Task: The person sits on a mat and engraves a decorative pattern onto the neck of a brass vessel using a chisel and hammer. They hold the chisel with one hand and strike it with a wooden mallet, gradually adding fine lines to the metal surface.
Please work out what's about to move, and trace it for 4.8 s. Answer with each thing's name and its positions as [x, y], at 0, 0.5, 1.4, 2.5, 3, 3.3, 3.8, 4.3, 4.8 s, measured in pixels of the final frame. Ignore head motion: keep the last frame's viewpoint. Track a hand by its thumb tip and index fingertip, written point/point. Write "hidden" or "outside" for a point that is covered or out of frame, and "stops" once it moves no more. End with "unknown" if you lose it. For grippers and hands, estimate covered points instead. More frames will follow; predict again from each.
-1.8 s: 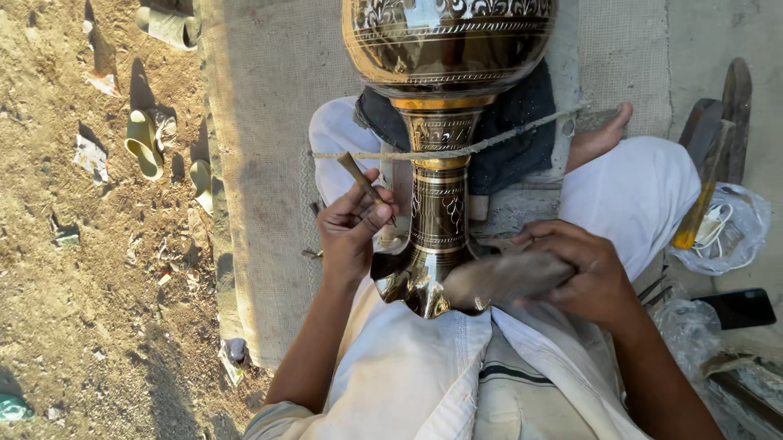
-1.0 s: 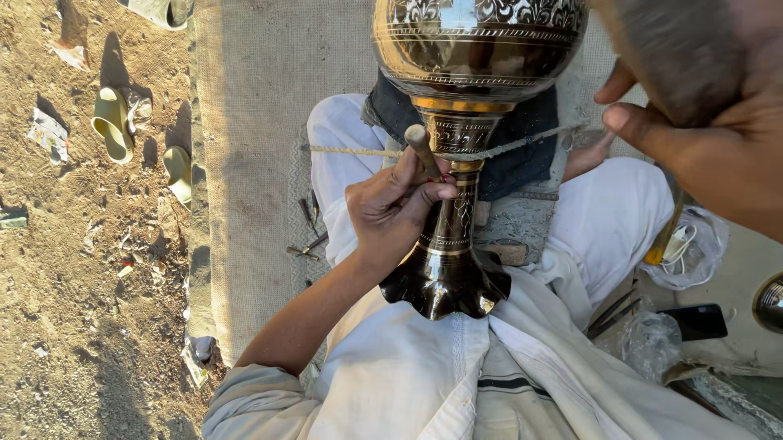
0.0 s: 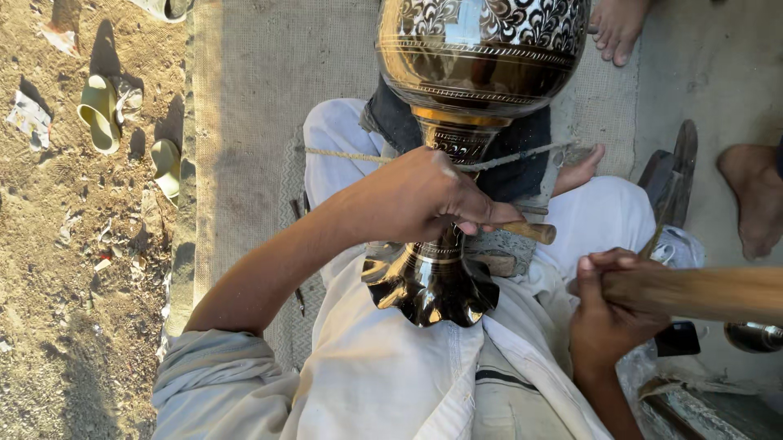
small metal chisel: [511, 226] [420, 161] [415, 178] [512, 197] [523, 238] [513, 257] [424, 173] [418, 182] [420, 195]
wooden stick mallet: [697, 293] [662, 216] [531, 118] [700, 170] [689, 303] [582, 279] [652, 243] [523, 113] [536, 161]
left hand: [458, 226]/[508, 222] [435, 196]/[435, 153] [426, 203]/[419, 161] [455, 218]/[507, 191] [463, 233]/[516, 233] [465, 246]/[496, 251] [434, 204]/[435, 168] [419, 199]/[417, 167] [427, 214]/[430, 183]
right hand: [582, 259]/[616, 256] [590, 241]/[625, 222] [632, 148]/[587, 86] [621, 226]/[640, 203] [583, 273]/[616, 268] [567, 267]/[593, 273] [597, 249]/[621, 248] [589, 142]/[585, 99] [662, 196]/[627, 137]

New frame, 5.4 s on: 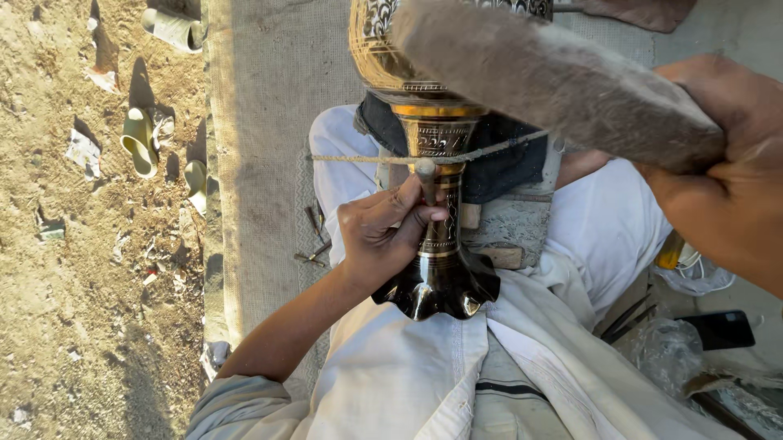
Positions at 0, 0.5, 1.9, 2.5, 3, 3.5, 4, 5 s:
small metal chisel: [427, 186] [469, 194] [498, 271] [490, 283] [524, 219] [532, 244] [526, 248] [476, 210]
wooden stick mallet: [560, 83] [658, 114] [647, 371] [549, 301] [655, 235] [607, 254] [632, 271] [553, 184]
left hand: [436, 206]/[432, 170] [442, 216]/[472, 182] [465, 257]/[495, 266] [464, 258]/[483, 267] [481, 240]/[526, 212] [487, 247]/[534, 242] [478, 245]/[521, 243] [456, 225]/[485, 191]
right hand: [667, 152]/[606, 107] [651, 178]/[670, 146] [565, 264]/[575, 269] [566, 279]/[578, 267] [560, 272]/[593, 259] [570, 272]/[598, 262] [556, 273]/[575, 264] [627, 209]/[629, 172]

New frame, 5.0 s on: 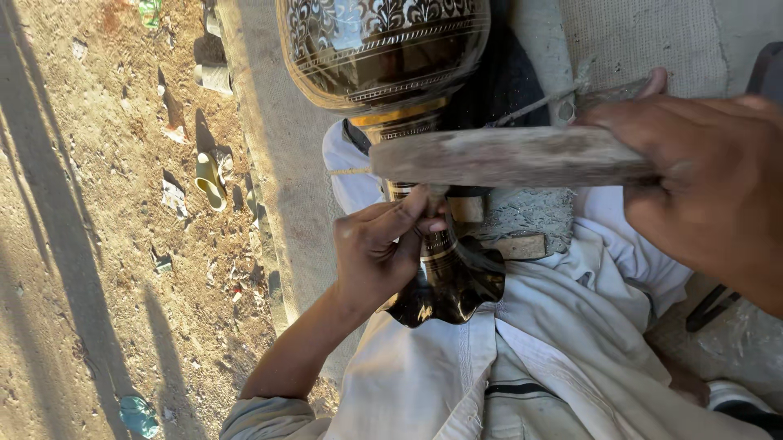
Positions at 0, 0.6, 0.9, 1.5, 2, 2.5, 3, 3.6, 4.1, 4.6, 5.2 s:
small metal chisel: [434, 202] [503, 234] [507, 254] [521, 232] [343, 186] [335, 192] [393, 160] [486, 175] [498, 182] [335, 184] [337, 191]
wooden stick mallet: [514, 158] [582, 251] [704, 328] [592, 246] [564, 255] [417, 307] [591, 142] [570, 144] [648, 142] [535, 216] [473, 271]
left hand: [422, 221]/[434, 181] [455, 242]/[484, 236] [452, 244]/[506, 247] [465, 242]/[516, 226] [378, 211]/[364, 176] [355, 213]/[345, 182] [403, 206]/[394, 161] [439, 215]/[486, 163] [429, 220]/[491, 182] [369, 207]/[344, 165] [353, 213]/[341, 174]
right hand: [610, 171]/[598, 127] [594, 259]/[617, 244] [590, 268]/[612, 252] [587, 260]/[604, 247] [534, 292]/[551, 244] [471, 315]/[464, 274] [530, 239]/[551, 197] [598, 193]/[619, 152] [585, 210]/[608, 181] [532, 274]/[550, 218] [492, 289]/[478, 249]

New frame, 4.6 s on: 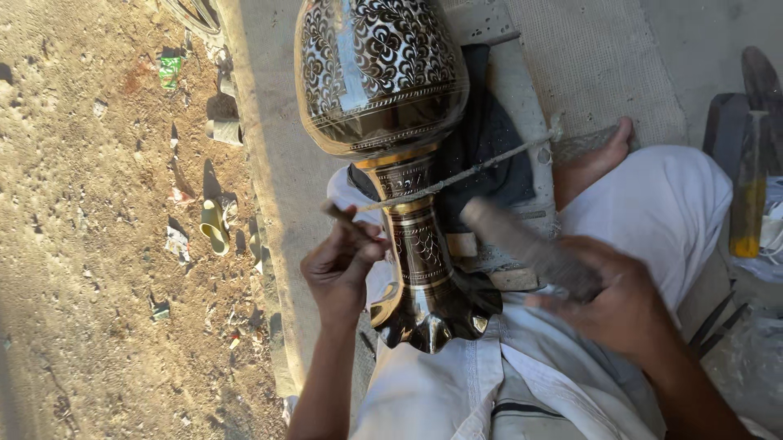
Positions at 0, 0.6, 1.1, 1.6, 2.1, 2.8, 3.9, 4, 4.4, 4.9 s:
small metal chisel: [351, 225] [350, 232] [410, 215] [423, 216] [484, 232] [480, 257] [382, 231] [377, 234] [376, 235] [411, 226]
wooden stick mallet: [532, 249] [479, 303] [605, 107] [512, 134] [584, 238] [584, 248] [452, 164] [445, 144] [439, 168] [502, 135]
left hand: [381, 245]/[359, 208] [365, 252]/[353, 217] [403, 237]/[397, 201] [416, 242]/[417, 206] [431, 261]/[457, 246] [425, 262]/[466, 248] [392, 243]/[373, 213] [392, 245]/[371, 214] [395, 247]/[375, 218] [397, 252]/[400, 219]
right hand: [534, 303]/[546, 250] [497, 320]/[482, 282] [557, 211]/[576, 168] [572, 179]/[550, 151] [581, 247]/[589, 244] [564, 267]/[583, 259] [525, 164]/[467, 159] [525, 164]/[466, 160] [546, 160]/[475, 157] [564, 178]/[534, 151]

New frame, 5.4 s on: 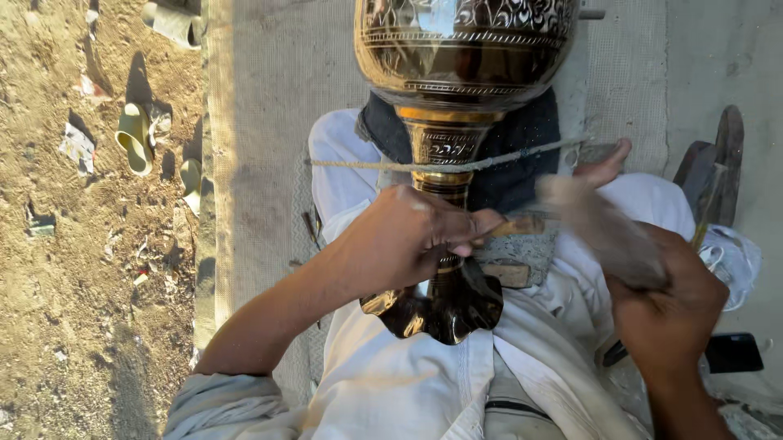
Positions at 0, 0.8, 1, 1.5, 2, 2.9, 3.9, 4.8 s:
small metal chisel: [507, 227] [454, 207] [449, 209] [439, 200] [407, 205] [471, 240] [411, 206] [489, 210]
wooden stick mallet: [603, 232] [612, 247] [576, 204] [618, 102] [491, 148] [598, 231] [532, 176] [573, 184]
left hand: [445, 252]/[496, 219] [440, 232]/[469, 202] [429, 227]/[450, 195] [412, 223]/[436, 189] [414, 228]/[414, 188] [409, 244]/[465, 226] [409, 231]/[415, 201] [446, 231]/[494, 194]
right hand: [609, 256]/[635, 236] [567, 268]/[585, 259] [601, 232]/[616, 216] [592, 177]/[590, 157] [604, 165]/[544, 137] [635, 225]/[649, 211] [630, 210]/[609, 173] [600, 214]/[621, 180]

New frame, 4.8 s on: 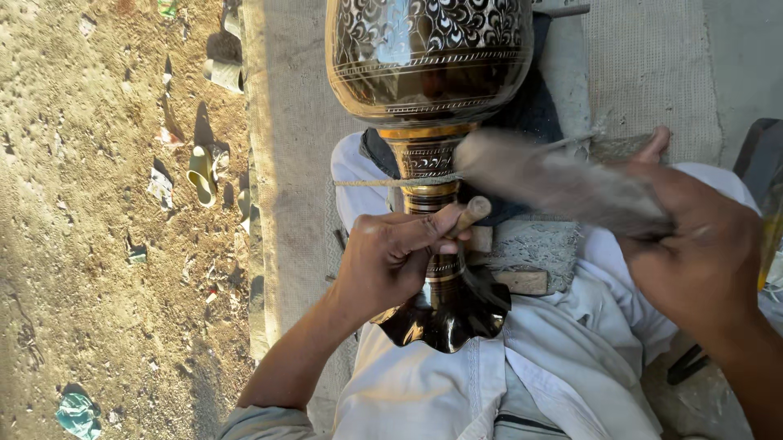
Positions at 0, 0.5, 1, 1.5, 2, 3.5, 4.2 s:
small metal chisel: [466, 219] [421, 222] [410, 227] [428, 222] [477, 226] [487, 225] [459, 235]
wooden stick mallet: [565, 183] [527, 113] [507, 179] [519, 135] [545, 202] [615, 253] [546, 180]
left hand: [428, 243]/[464, 202] [430, 241]/[431, 206] [429, 247]/[423, 219] [443, 239]/[443, 211] [443, 251]/[481, 214] [468, 256]/[497, 231] [448, 252]/[461, 218]
right hand: [601, 214]/[617, 174] [608, 196]/[585, 154] [638, 203]/[591, 143] [628, 197]/[592, 129] [620, 232]/[614, 184] [583, 287]/[597, 274] [613, 226]/[607, 175]

